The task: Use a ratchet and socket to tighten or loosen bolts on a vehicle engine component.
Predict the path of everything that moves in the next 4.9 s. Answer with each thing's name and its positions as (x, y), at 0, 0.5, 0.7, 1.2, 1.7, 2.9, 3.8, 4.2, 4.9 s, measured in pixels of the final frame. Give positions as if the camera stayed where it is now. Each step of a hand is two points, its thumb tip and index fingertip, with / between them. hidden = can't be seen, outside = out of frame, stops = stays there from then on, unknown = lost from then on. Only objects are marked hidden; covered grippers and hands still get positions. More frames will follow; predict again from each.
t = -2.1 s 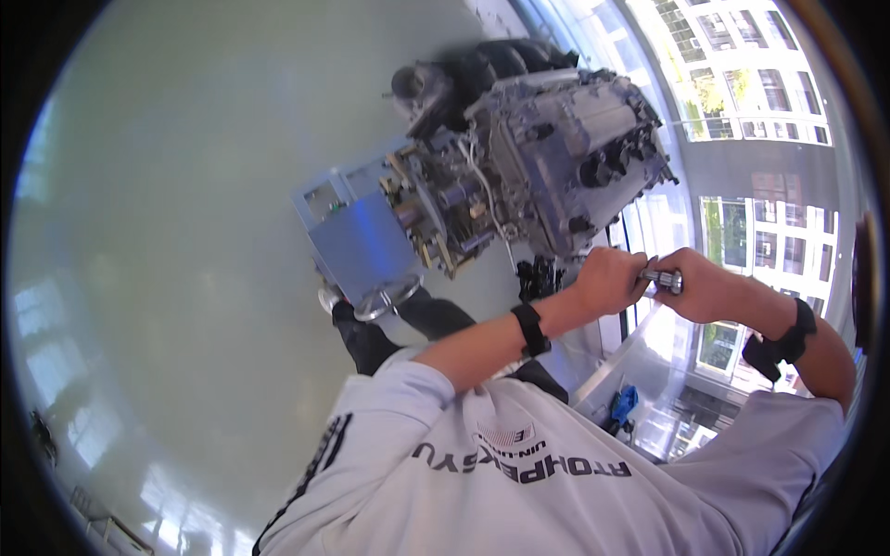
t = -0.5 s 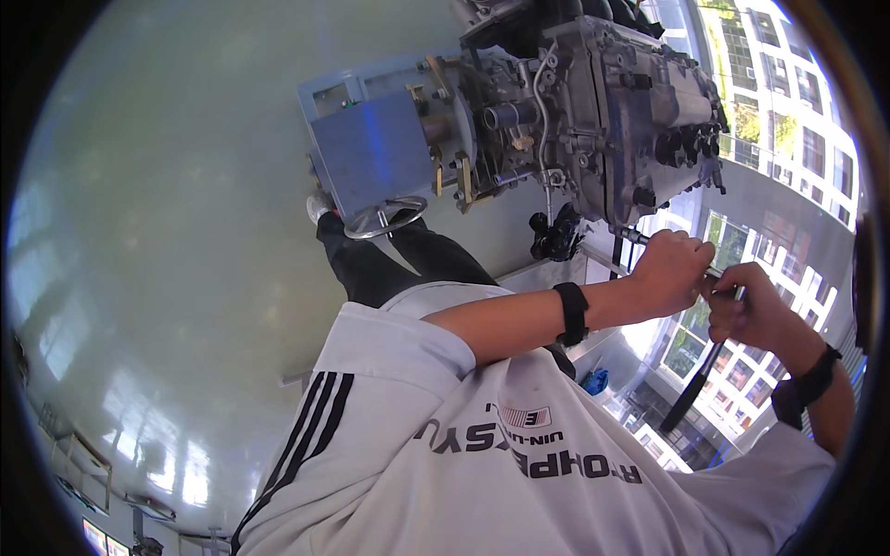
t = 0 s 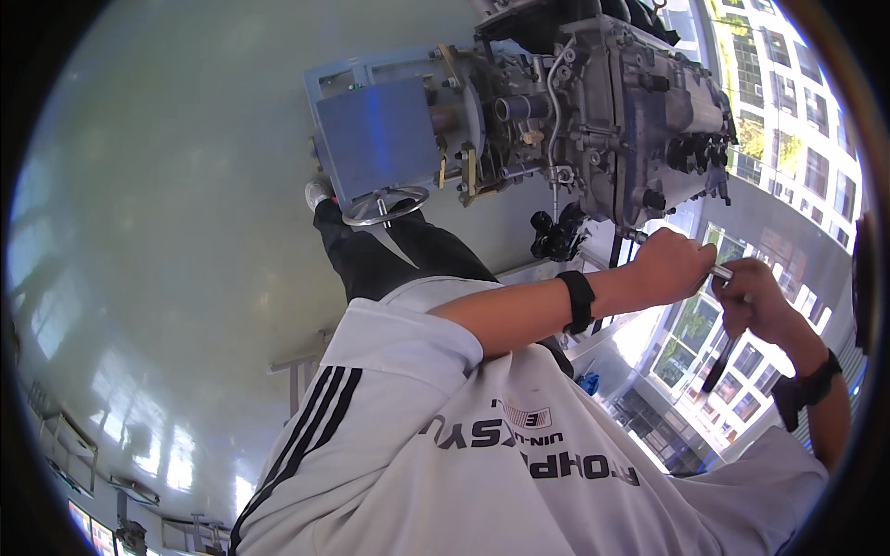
ratchet wrench with extension and socket: (729, 281) (729, 292) (726, 292) (706, 373) (398, 297) (730, 229) (694, 237) (685, 248) (693, 216)
left hand: (695, 269)/(692, 260) (694, 269)/(683, 259) (687, 275)/(678, 262) (664, 338)/(663, 314) (349, 257)/(338, 242) (655, 158)/(663, 169) (614, 170)/(620, 176) (609, 177)/(620, 192) (641, 225)/(641, 213)
right hand: (722, 288)/(723, 280) (721, 280)/(726, 281) (719, 283)/(729, 281) (699, 365)/(711, 367) (393, 306)/(406, 274) (791, 206)/(772, 234) (746, 212)/(722, 232) (732, 233)/(707, 265) (719, 196)/(713, 216)

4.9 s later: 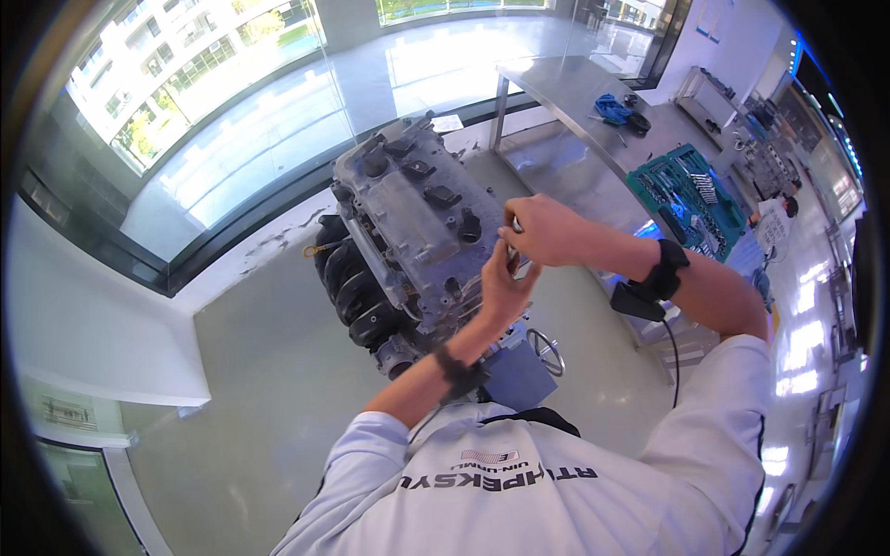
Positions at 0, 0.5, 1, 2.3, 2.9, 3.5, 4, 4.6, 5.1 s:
ratchet wrench with extension and socket: (516, 228) (573, 242) (574, 237) (565, 230) (573, 220) (568, 225) (565, 224) (582, 244) (579, 224)
left hand: (535, 257)/(525, 254) (556, 252)/(545, 256) (567, 255)/(554, 249) (561, 249)/(552, 247) (573, 258)/(565, 251) (566, 253)/(554, 245) (558, 242)/(545, 244) (576, 262)/(568, 259) (580, 266)/(575, 262)
right hand: (507, 239)/(516, 228) (564, 254)/(557, 247) (578, 245)/(566, 242) (566, 235)/(560, 235) (571, 227)/(559, 224) (566, 229)/(559, 232) (559, 241)/(558, 238) (568, 246)/(569, 239) (570, 248)/(564, 241)

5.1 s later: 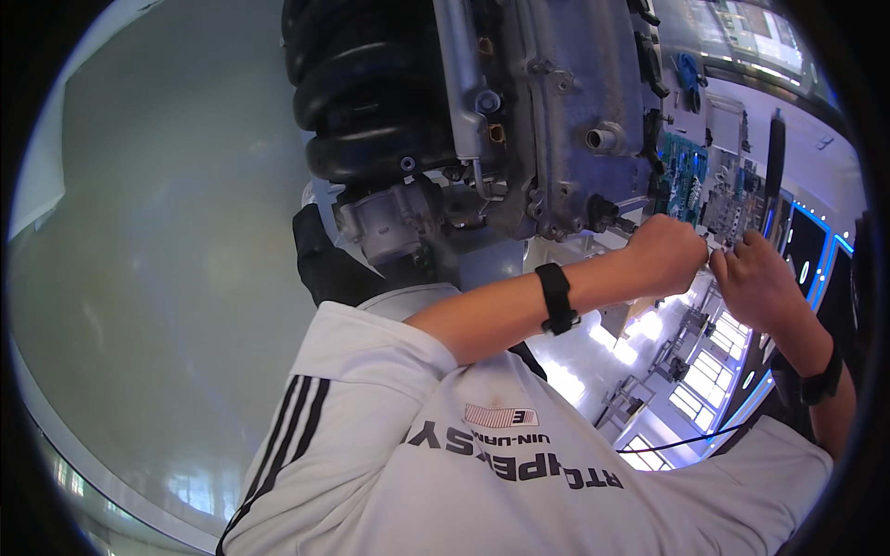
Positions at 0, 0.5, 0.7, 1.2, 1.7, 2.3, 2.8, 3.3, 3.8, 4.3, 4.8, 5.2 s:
ratchet wrench with extension and socket: (731, 264) (724, 256) (737, 268) (731, 284) (710, 267) (716, 259) (709, 268) (724, 319) (666, 260) (666, 251) (697, 253) (667, 267)
left hand: (683, 266)/(682, 259) (684, 258)/(684, 246) (697, 258)/(697, 247) (695, 263)/(695, 252) (692, 261)/(693, 255) (680, 252)/(681, 244) (694, 279)/(693, 266) (682, 315)/(681, 298) (562, 240)/(576, 227) (558, 224)/(577, 220) (566, 221)/(575, 210) (622, 263)/(618, 257)
right hand: (719, 284)/(720, 270) (719, 251)/(726, 253) (716, 261)/(724, 268) (718, 248)/(721, 260) (707, 255)/(716, 256) (709, 241)/(720, 242) (724, 280)/(730, 275) (733, 366)/(733, 346) (702, 349)/(696, 338) (705, 332)/(686, 338) (726, 310)/(714, 307) (679, 328)/(698, 304)

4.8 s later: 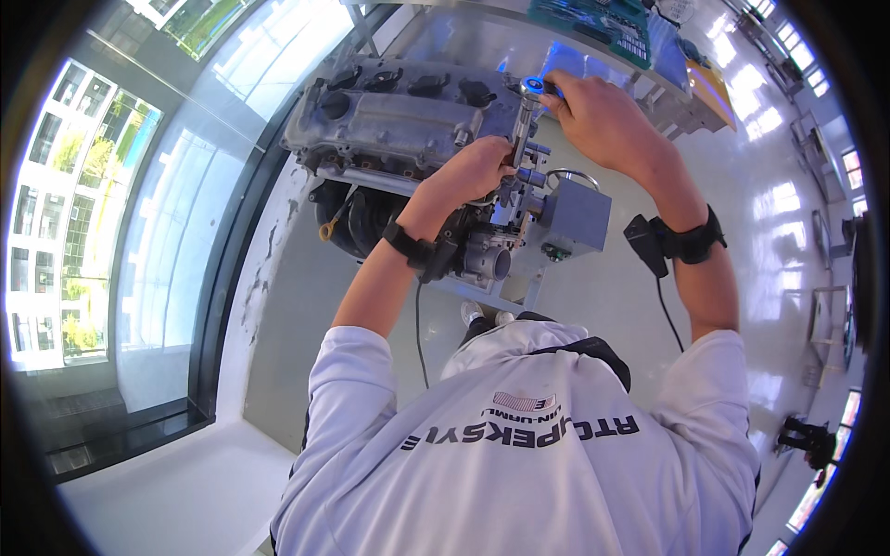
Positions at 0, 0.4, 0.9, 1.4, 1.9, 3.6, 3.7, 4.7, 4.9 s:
ratchet wrench with extension and socket: (538, 90) (535, 122) (577, 110) (613, 145) (605, 136) (557, 164) (552, 151) (539, 131) (510, 119)
left hand: (514, 166)/(512, 158) (543, 143)/(542, 142) (561, 133)/(557, 135) (600, 164)/(592, 161) (588, 159)/(579, 154) (573, 165)/(560, 161) (569, 164)/(557, 159) (553, 136)/(541, 145) (542, 148)/(531, 158)
right hand: (550, 93)/(564, 91) (546, 137)/(550, 111) (583, 118)/(563, 99) (600, 156)/(599, 145) (601, 150)/(598, 141) (570, 154)/(567, 140) (566, 153)/(565, 142) (557, 133)/(568, 127) (554, 112)/(552, 99)

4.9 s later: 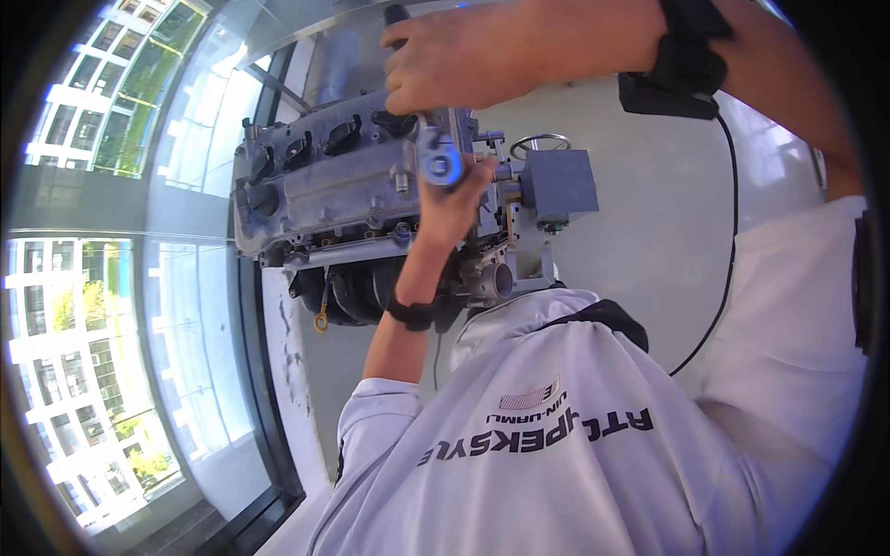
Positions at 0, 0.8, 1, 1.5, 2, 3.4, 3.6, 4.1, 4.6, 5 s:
ratchet wrench with extension and socket: (437, 146) (431, 171) (425, 144) (443, 147) (456, 145) (417, 156) (428, 144) (406, 136) (447, 143) (442, 141)
left hand: (488, 158)/(480, 175) (437, 148)/(451, 147) (444, 133)/(456, 145) (470, 129)/(477, 140) (465, 128)/(470, 131) (437, 129)/(439, 131) (469, 143)/(468, 146) (447, 138)/(446, 140) (463, 141)/(463, 145) (476, 138)/(473, 140)
right hand: (481, 116)/(472, 102) (510, 124)/(498, 109) (512, 127)/(504, 111) (477, 116)/(478, 96) (501, 155)/(504, 134) unknown

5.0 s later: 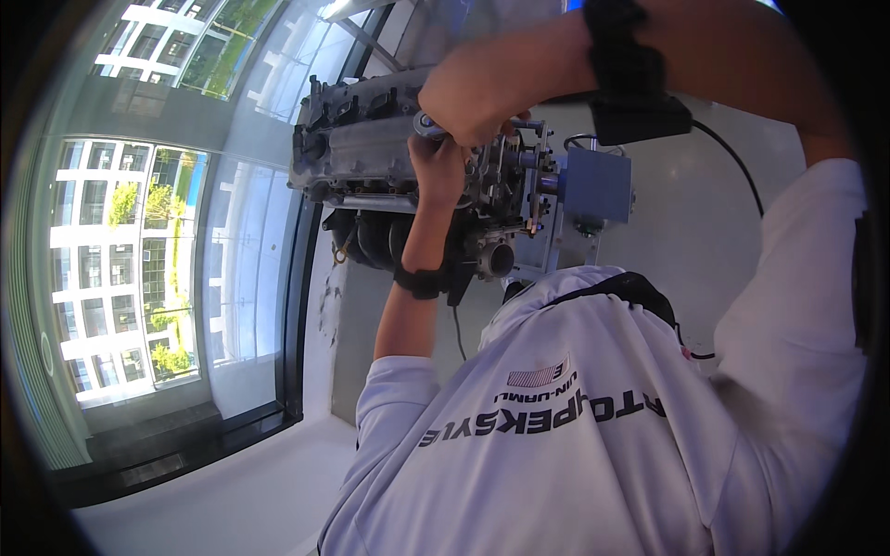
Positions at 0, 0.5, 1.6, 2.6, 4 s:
ratchet wrench with extension and socket: (431, 124) (478, 141) (527, 145) (428, 167) (343, 151)
left hand: (472, 123)/(469, 126) (487, 140)/(495, 140) (527, 154)/(525, 161) (399, 186)/(397, 169) (372, 146)/(383, 154)
right hand: (484, 135)/(484, 117) (498, 127)/(493, 106) (510, 134)/(503, 131) (383, 168)/(406, 174) (351, 168)/(367, 154)

